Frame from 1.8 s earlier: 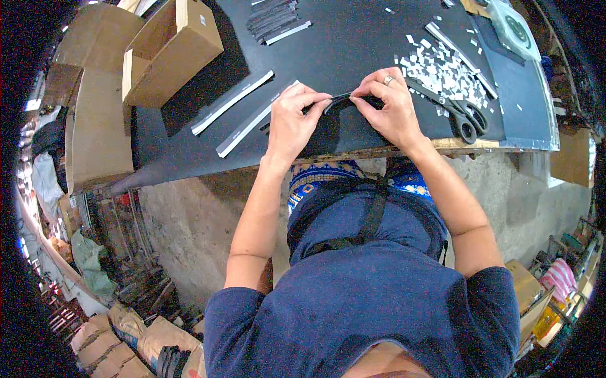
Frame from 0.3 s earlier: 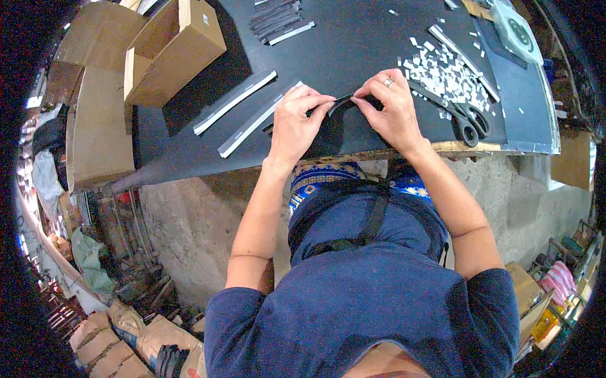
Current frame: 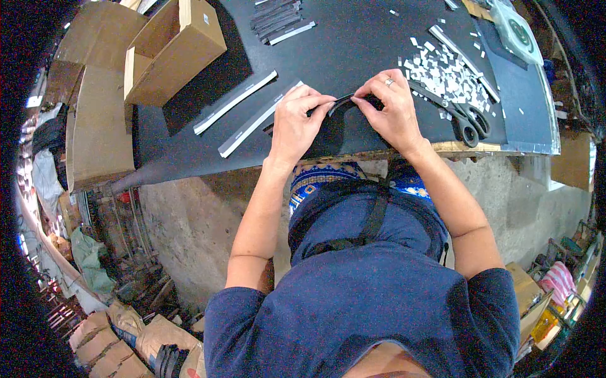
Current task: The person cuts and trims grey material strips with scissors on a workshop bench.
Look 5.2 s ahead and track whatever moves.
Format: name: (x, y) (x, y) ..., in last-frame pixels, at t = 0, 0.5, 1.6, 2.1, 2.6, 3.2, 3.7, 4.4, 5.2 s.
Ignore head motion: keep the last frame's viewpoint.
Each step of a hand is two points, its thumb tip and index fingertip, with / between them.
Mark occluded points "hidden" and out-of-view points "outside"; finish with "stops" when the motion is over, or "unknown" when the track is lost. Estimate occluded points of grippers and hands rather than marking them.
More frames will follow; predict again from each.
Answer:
black scissors: (454, 112) (454, 112) (454, 112) (454, 112) (454, 112) (454, 112) (441, 110) (456, 126) (435, 129)
bunch of grey strips with white edge: (342, 99) (346, 100) (352, 99) (363, 110) (382, 109) (372, 114) (366, 100) (375, 95) (389, 100)
left hand: (328, 106)/(330, 98) (336, 109)/(335, 98) (335, 112)/(341, 104) (360, 111)/(360, 103) (387, 105)/(385, 106) (390, 109)/(387, 110) (385, 81)/(386, 87) (394, 76)/(391, 83) (412, 84)/(409, 90)
right hand: (357, 101)/(361, 95) (359, 98)/(358, 93) (374, 99)/(368, 94) (392, 96)/(386, 84) (405, 116)/(402, 92) (422, 116)/(422, 93) (472, 130)/(477, 107) (465, 142)/(465, 127) (443, 151)/(441, 133)

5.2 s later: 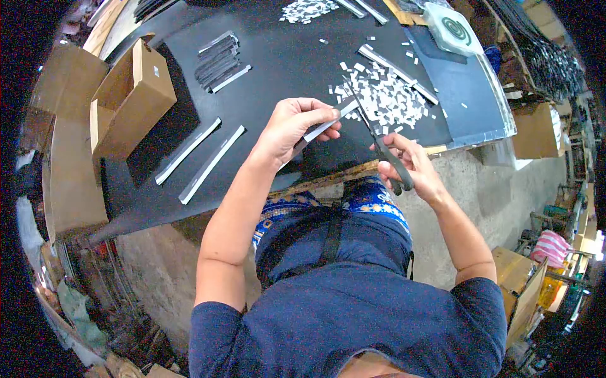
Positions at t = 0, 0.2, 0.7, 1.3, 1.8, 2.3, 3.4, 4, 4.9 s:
black scissors: (380, 145) (378, 143) (376, 140) (380, 142) (382, 113) (384, 85) (380, 68) (399, 144) (365, 182)
bunch of grey strips with white edge: (317, 130) (318, 135) (320, 135) (321, 134) (328, 138) (323, 138) (333, 147) (312, 147) (312, 157)
left hand: (336, 112)/(335, 117) (341, 113)/(339, 118) (342, 113)/(340, 120) (343, 114)/(341, 120) (349, 121)/(348, 123) (347, 118)/(346, 113) (334, 150)/(343, 137) (312, 148)/(321, 129) (316, 157)/(326, 139)
right hand: (375, 167)/(374, 150) (371, 165)/(373, 148) (369, 163)/(371, 145) (374, 164)/(375, 148) (369, 138)/(375, 119) (359, 108)/(371, 84) (367, 97)/(368, 71) (394, 171)/(393, 137) (378, 217)/(374, 190)

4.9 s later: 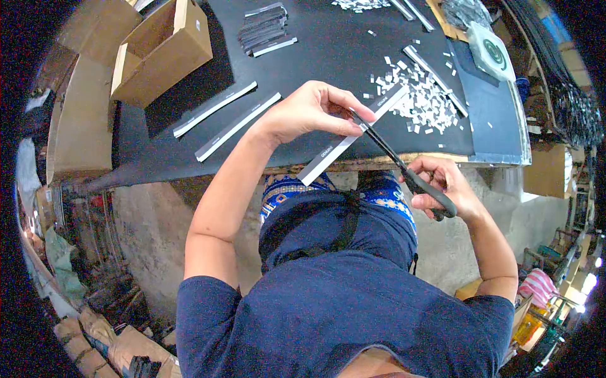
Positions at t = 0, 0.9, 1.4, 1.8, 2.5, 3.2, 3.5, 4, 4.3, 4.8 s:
black scissors: (403, 168) (402, 165) (382, 152) (351, 128) (367, 146) (391, 153) (358, 143) (342, 146) (347, 149) (387, 100)
bunch of grey strips with white edge: (352, 135) (355, 135) (334, 125) (295, 110) (324, 114) (362, 118) (324, 113) (303, 121) (282, 145) (299, 121)
left hand: (357, 135)/(369, 121) (364, 134)/(375, 118) (339, 122)/(348, 110) (299, 98)/(298, 72) (324, 105)/(327, 114) (366, 112)/(364, 118) (326, 108)/(326, 115) (305, 115)/(308, 123) (306, 122)/(309, 129) (309, 119)/(310, 109)
right hand: (408, 205)/(403, 180) (406, 203)/(403, 176) (382, 181)/(382, 166) (346, 140)/(350, 142) (364, 169)/(367, 158) (387, 173)/(392, 164) (353, 163)/(362, 154) (331, 163)/(342, 160) (342, 171)/(349, 163) (395, 124)/(403, 115)

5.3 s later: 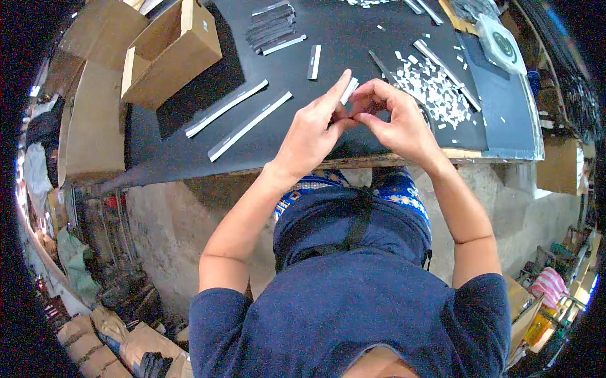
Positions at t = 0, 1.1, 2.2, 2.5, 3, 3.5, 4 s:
bunch of grey strips with white edge: (348, 115) (343, 129) (352, 127) stops
short grey strip with white edge: (313, 62) (313, 62) (313, 62) (313, 62) (313, 62) (313, 63) (336, 123)
left hand: (344, 125)/(348, 72) (317, 138)/(320, 126) (329, 141)/(333, 130) (326, 137)/(329, 130) (326, 137)/(328, 131) unknown
right hand: (361, 116)/(354, 99) (373, 120)/(367, 110) (383, 123)/(374, 114) (380, 123)/(373, 115) (353, 89)/(339, 75) (323, 59)/(312, 51) (358, 116)/(357, 110)

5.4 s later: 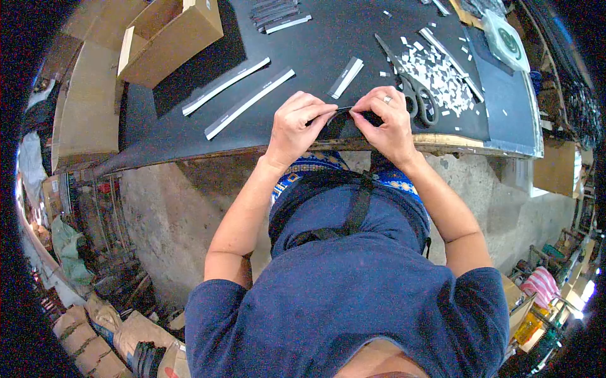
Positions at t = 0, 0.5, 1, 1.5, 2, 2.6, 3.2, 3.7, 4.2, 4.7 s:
black scissors: (409, 83) (409, 83) (409, 83) (409, 83) (409, 83) (409, 83) (409, 83) (409, 83) (407, 79) (433, 76)
bunch of grey strips with white edge: (344, 110) (343, 109) (343, 109) (345, 109) (366, 117) (376, 120) (373, 116) (373, 116) (362, 93) (373, 77)
right hand: (356, 114)/(359, 111) (356, 114)/(360, 111) (357, 112)/(355, 104) (359, 112)/(355, 107) (377, 112)/(373, 89) (382, 131)/(378, 104) (390, 121)/(388, 92) (389, 109)/(386, 84) (411, 101)/(419, 78) (443, 104)/(433, 82)

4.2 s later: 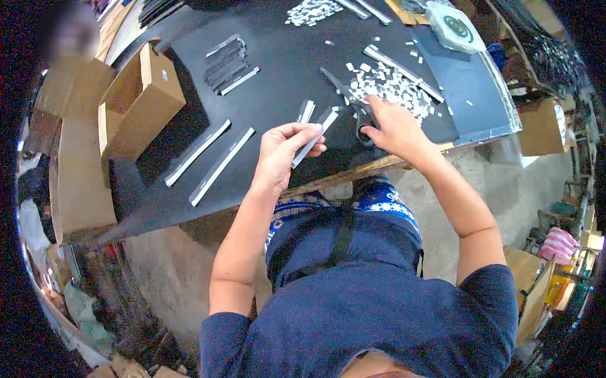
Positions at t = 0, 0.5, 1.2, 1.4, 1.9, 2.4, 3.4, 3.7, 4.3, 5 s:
black scissors: (357, 108) (378, 100) (402, 139) (404, 144) (392, 147) (391, 145) (395, 144) (404, 122) (428, 95) (404, 113)
bunch of grey strips with white edge: (314, 137) (321, 119) (329, 113) (332, 114) (344, 130) (348, 131) (352, 129) (352, 137) (372, 111) (356, 108)
left hand: (315, 127)/(318, 130) (321, 106)/(326, 110) (332, 100)/(337, 104) (333, 100)/(339, 104) (354, 113)/(354, 118) (359, 115)/(357, 120) (362, 114)/(363, 118) (364, 123)/(363, 127) (368, 123)/(370, 114) (347, 96)/(358, 90)
right hand: (367, 127)/(369, 102) (394, 125)/(382, 103) (412, 156)/(387, 150) (403, 171)/(390, 153) (383, 176)/(382, 156) (384, 172)/(383, 154) (385, 167)/(389, 157) (389, 149)/(392, 132) (397, 117)/(408, 95) (376, 130)/(392, 111)

